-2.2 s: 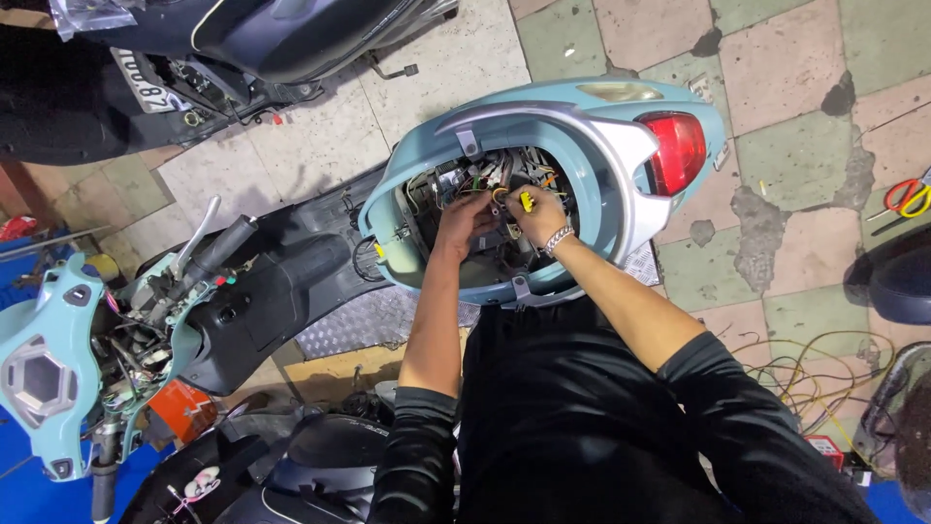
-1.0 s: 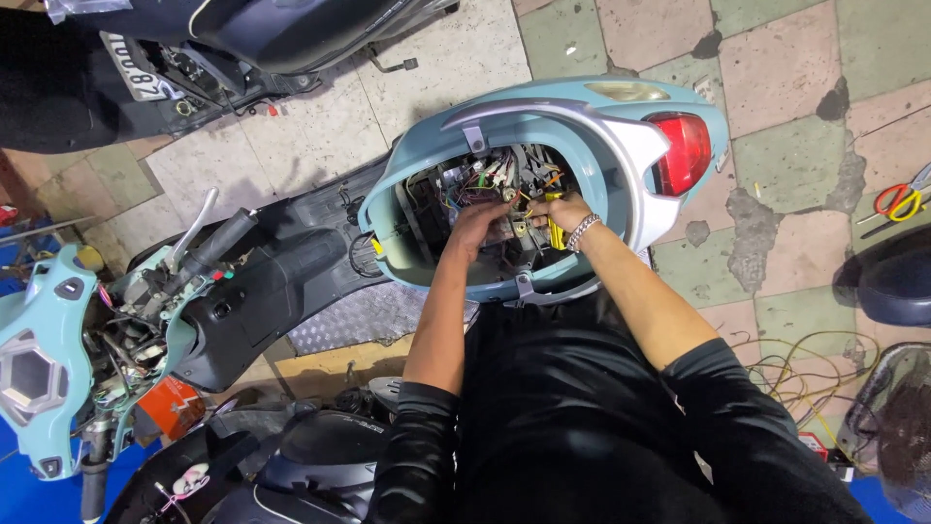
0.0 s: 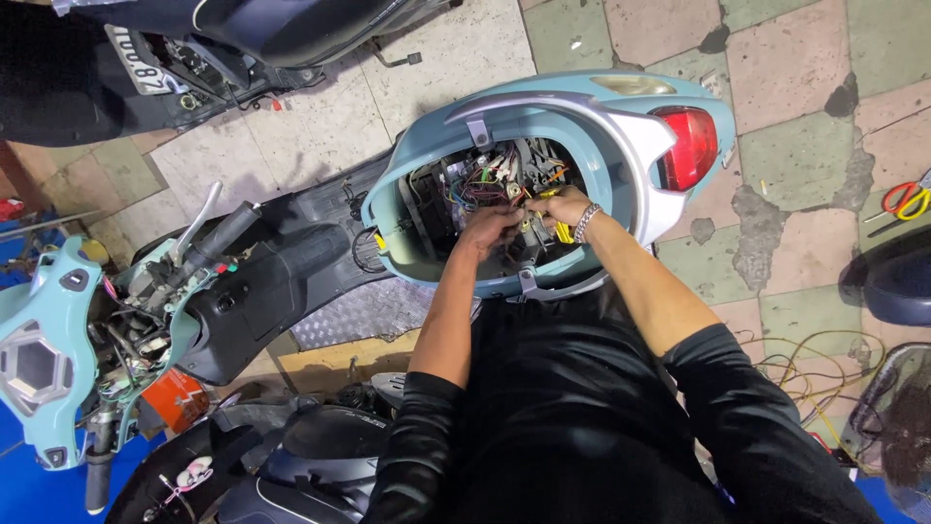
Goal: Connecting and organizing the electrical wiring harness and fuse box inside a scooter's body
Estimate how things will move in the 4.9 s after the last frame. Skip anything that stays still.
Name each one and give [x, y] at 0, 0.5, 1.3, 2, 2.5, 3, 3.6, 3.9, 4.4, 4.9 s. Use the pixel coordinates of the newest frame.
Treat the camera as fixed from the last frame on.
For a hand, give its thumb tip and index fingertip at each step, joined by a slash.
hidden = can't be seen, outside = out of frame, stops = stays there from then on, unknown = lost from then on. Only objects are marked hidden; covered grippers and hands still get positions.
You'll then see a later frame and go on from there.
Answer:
yellow terminal block: [559, 214] [543, 193] [557, 202] [549, 191] [542, 198] [536, 177] [548, 185] [553, 185] stops
left hand: [524, 212]/[523, 215] [523, 204]/[521, 215] [515, 199]/[514, 206] [524, 213]/[520, 207] [519, 200]/[515, 199] [525, 204]/[522, 198] [523, 195]/[515, 193] [527, 193]/[519, 191] [526, 194]/[515, 183] [530, 191]/[524, 173]
right hand: [534, 203]/[540, 209] [525, 208]/[532, 206] [537, 196]/[546, 196] [526, 199]/[543, 195] [532, 188]/[533, 187] [527, 164]/[529, 181] [540, 186]/[552, 191] [546, 186]/[557, 195] [543, 186]/[552, 194] [541, 183]/[551, 186]

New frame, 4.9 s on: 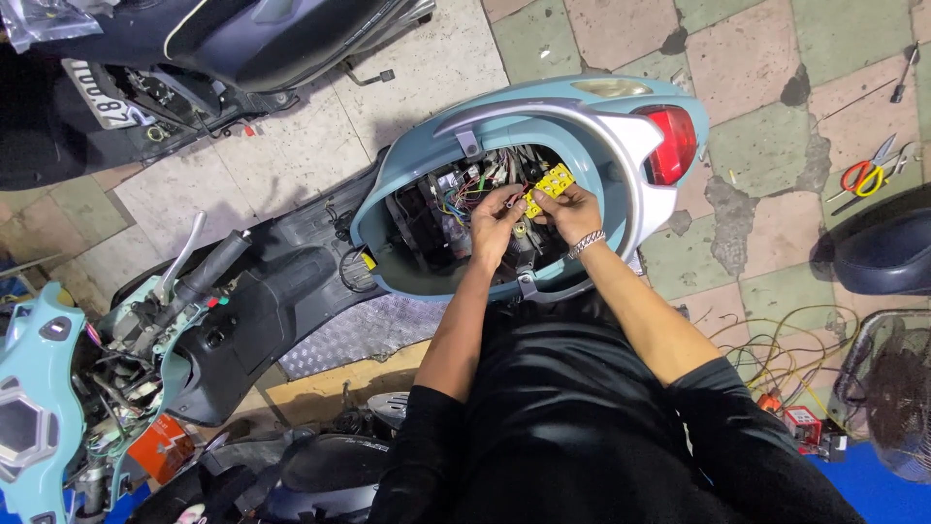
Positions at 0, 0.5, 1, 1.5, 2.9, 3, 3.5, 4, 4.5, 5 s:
yellow terminal block: [548, 189] [547, 186] [547, 196] [540, 196] [531, 185] [531, 187] [532, 186] [530, 188] [539, 187] [547, 189]
bundle of red and coloured wires: [516, 195] [513, 198] [516, 189] [515, 182] [512, 170] [512, 170] [513, 172] [508, 179] [516, 177] [527, 202]
left hand: [526, 199]/[519, 181] [521, 197]/[519, 187] [512, 194]/[509, 179] [521, 181]/[519, 171] [517, 176]/[516, 160] [516, 175]/[516, 158] [519, 173]/[519, 164] [514, 184]/[517, 171] [519, 178]/[527, 165] [533, 210]/[531, 197]
right hand: [535, 190]/[544, 193] [525, 209]/[541, 193] [534, 219]/[551, 194] [531, 221]/[546, 199] [535, 208]/[537, 188] [534, 208]/[535, 189] [538, 211]/[536, 188] [538, 205]/[533, 180] [544, 212]/[549, 186] [543, 212]/[555, 192]

